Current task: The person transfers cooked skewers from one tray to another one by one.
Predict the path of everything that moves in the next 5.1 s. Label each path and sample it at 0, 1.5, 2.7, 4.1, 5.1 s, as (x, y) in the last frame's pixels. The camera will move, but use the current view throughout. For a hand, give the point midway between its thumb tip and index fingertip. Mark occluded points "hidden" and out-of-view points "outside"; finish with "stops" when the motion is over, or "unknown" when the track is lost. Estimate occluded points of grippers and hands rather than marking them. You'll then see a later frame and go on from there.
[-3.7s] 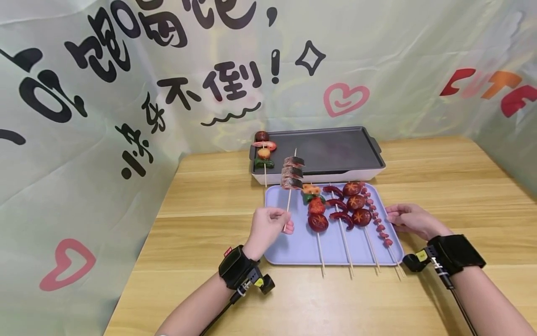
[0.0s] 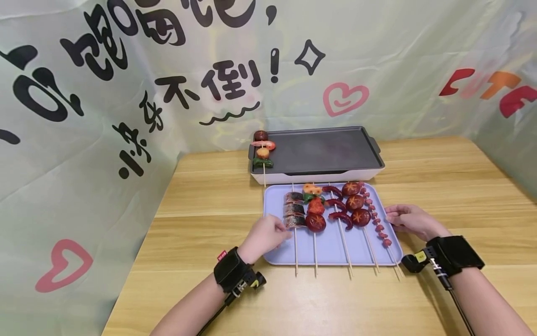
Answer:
mushroom, shrimp and green pepper skewer: (263, 154) (263, 154) (265, 155) (271, 186) (278, 216)
left hand: (295, 238) (273, 176) (274, 178) (281, 222) (287, 259)

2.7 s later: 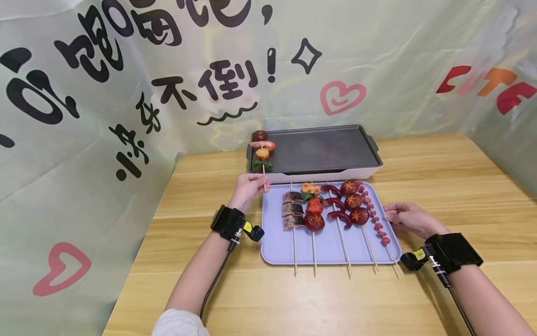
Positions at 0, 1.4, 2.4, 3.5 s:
mushroom, shrimp and green pepper skewer: (263, 155) (269, 186) (276, 216) hidden
left hand: (273, 178) (279, 222) (286, 258) unknown

